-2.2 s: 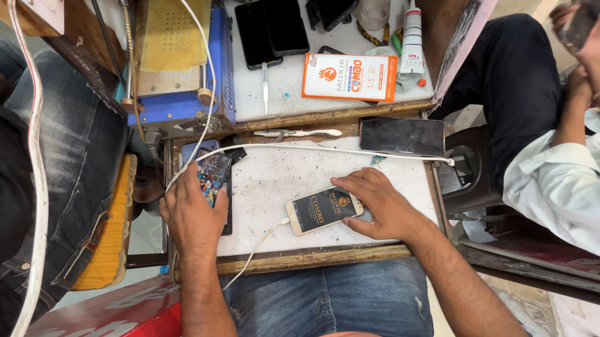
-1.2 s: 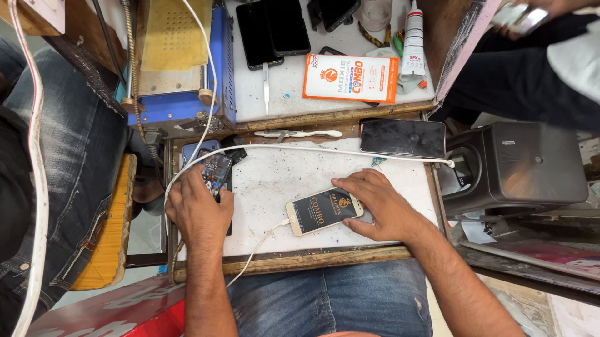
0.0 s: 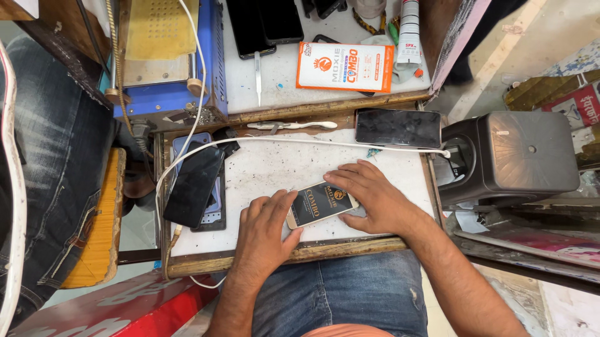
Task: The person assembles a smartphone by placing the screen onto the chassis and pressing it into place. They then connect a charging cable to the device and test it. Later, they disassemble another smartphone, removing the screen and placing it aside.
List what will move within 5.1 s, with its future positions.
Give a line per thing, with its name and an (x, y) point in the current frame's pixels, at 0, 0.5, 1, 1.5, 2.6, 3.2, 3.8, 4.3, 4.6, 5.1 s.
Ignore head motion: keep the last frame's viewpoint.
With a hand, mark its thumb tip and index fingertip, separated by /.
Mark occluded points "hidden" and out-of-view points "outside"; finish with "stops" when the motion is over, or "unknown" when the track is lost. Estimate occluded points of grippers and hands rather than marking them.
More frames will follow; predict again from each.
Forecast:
gold smartphone with Moxie Combo screen film: (322, 203) (323, 201) (326, 192) (347, 189) (344, 189) (345, 190) (328, 197) (330, 195) (331, 195) (326, 205)
white charging cable: (208, 286) (208, 286) (208, 286) (247, 280) (244, 279) (244, 278) (217, 286) (212, 282) (213, 283) (209, 286)
left hand: (300, 234)/(292, 192) (304, 230)/(297, 189) (320, 224)/(297, 187) (340, 236)/(306, 204) (331, 236)/(322, 235) (333, 238)/(323, 236) (299, 235)/(291, 228) (298, 229)/(296, 224) (300, 223)/(295, 229) (294, 228)/(289, 217)
right hand: (343, 220)/(326, 176) (343, 215)/(329, 171) (374, 179)/(394, 149) (379, 162)/(351, 148) (382, 174)/(331, 163) (383, 174)/(332, 164) (331, 195)/(335, 160) (334, 188)/(337, 159) (340, 184)/(335, 163) (339, 201)/(339, 184)

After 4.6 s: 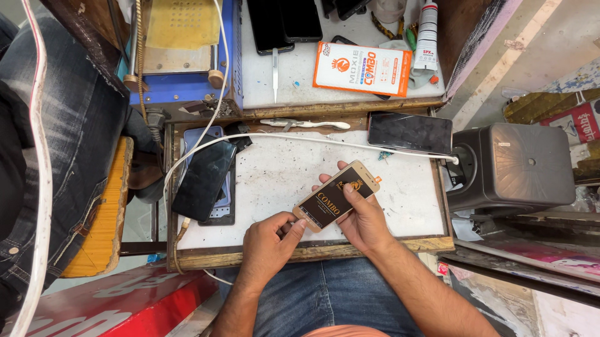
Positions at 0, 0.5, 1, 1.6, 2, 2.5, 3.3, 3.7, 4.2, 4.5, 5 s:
gold smartphone with Moxie Combo screen film: (337, 197) (331, 206) (329, 218) (332, 207) (330, 206) (328, 198) (326, 198) (324, 198) (324, 196) (327, 193) (328, 193)
white charging cable: (218, 279) (214, 282) (219, 279) (219, 278) (217, 278) (217, 276) (215, 276) (215, 275) (214, 273) (270, 245) (217, 273)
left hand: (305, 223)/(299, 229) (299, 227)/(294, 216) (304, 237)/(298, 232) (307, 226)/(307, 214) (302, 222)/(304, 212) (300, 217)/(303, 208) (299, 216)/(300, 207) (298, 215)/(299, 207) (293, 211)/(296, 201) (288, 206)/(298, 197) (294, 213)/(297, 200)
right hand: (347, 186)/(341, 165) (344, 203)/(344, 186) (354, 210)/(346, 202) (351, 184)/(340, 173) (354, 186)/(343, 168) (349, 192)/(344, 166) (348, 187)/(337, 170) (347, 187)/(339, 167) (349, 187)/(351, 154) (352, 184)/(358, 151) (353, 185)/(355, 151)

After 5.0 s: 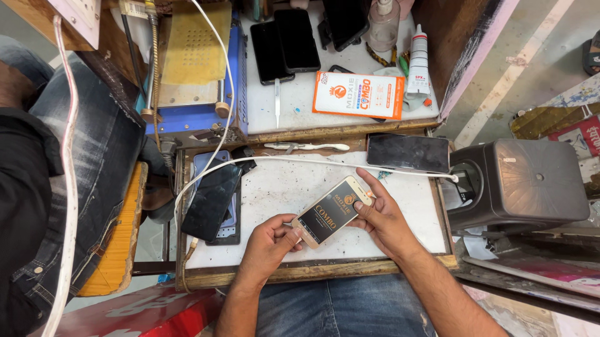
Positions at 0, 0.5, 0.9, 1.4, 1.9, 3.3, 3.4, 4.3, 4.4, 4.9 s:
white charging cable: (223, 293) (275, 267) (295, 237) (294, 238) (294, 238) (229, 297) (229, 298) (235, 293) (235, 293) (232, 298)
left hand: (299, 232)/(302, 219) (291, 229)/(296, 218) (293, 235)/(294, 223) (287, 231)/(281, 225) (245, 246)/(254, 250) (305, 238)/(298, 228) (305, 238)/(297, 229) (305, 237)/(302, 224) (305, 237)/(302, 224) (299, 237)/(298, 227)
right hand: (356, 204)/(357, 171) (358, 199)/(358, 170) (356, 199)/(360, 168) (354, 200)/(358, 169) (355, 199)/(359, 169) (361, 195)/(357, 170) stops

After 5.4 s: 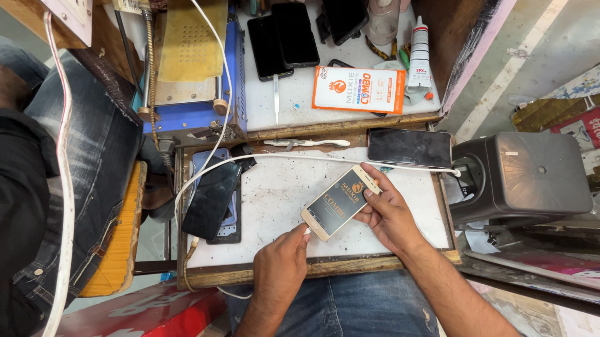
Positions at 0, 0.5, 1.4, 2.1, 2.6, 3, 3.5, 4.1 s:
gold smartphone with Moxie Combo screen film: (340, 202) (341, 202) (319, 208) (322, 208) (319, 208) (319, 206) (312, 212) (313, 215)
white charging cable: (236, 296) (246, 296) (214, 299) (213, 303) (217, 301) (215, 298) (211, 299) (248, 279)
left hand: (307, 238)/(303, 228) (307, 238)/(304, 228) (280, 233)/(275, 227) (285, 241)/(277, 230) (287, 238)/(283, 227) (286, 233)/(284, 224) (261, 230)/(265, 217) (300, 243)/(288, 208)
right hand: (368, 190)/(361, 166) (367, 189)/(360, 165) (370, 187)/(355, 173) (361, 200)/(353, 183) (351, 215)/(331, 209) (351, 217)/(330, 209) (360, 205)/(344, 195) (365, 207)/(349, 201)

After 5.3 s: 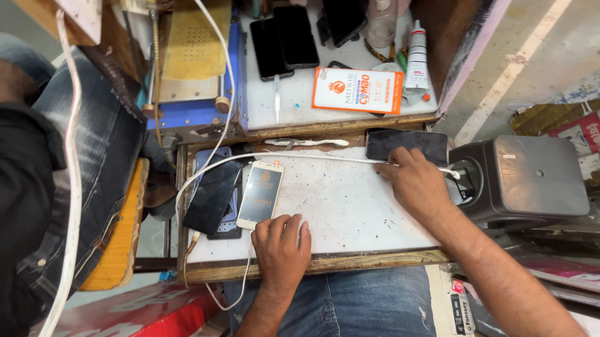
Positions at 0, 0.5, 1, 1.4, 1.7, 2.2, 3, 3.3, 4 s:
left hand: (306, 227)/(298, 217) (304, 227)/(300, 220) (307, 225)/(302, 219) (263, 220)/(253, 206) (232, 211)/(204, 182) (235, 196)/(209, 172) (225, 242)/(200, 228) (239, 240)/(227, 227) (320, 257)/(316, 247)
right hand: (390, 174)/(377, 167) (369, 170)/(370, 164) (343, 156)/(343, 147) (387, 202)/(383, 194) (385, 210)/(380, 202) (385, 208)/(379, 201) (381, 212)/(376, 205) (376, 215)/(372, 208) (383, 152)/(381, 130)

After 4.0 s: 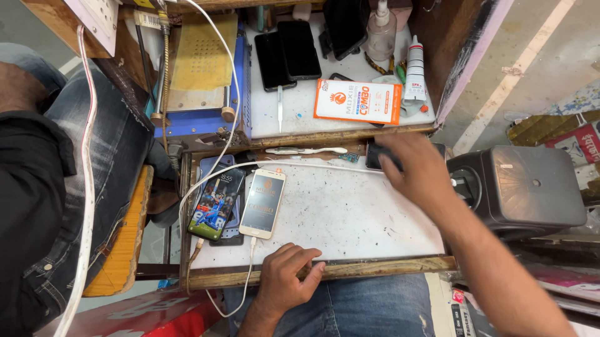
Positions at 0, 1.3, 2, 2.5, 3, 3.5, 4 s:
black smartphone screen: (273, 62) (273, 62) (273, 62) (273, 62) (274, 58) (274, 59) (332, 117)
right hand: (383, 161)/(381, 139) (406, 184)/(412, 152) (365, 139)/(368, 133) (274, 112)/(281, 91) (269, 95)/(274, 62) (269, 89)/(274, 39) (365, 122)/(355, 100)

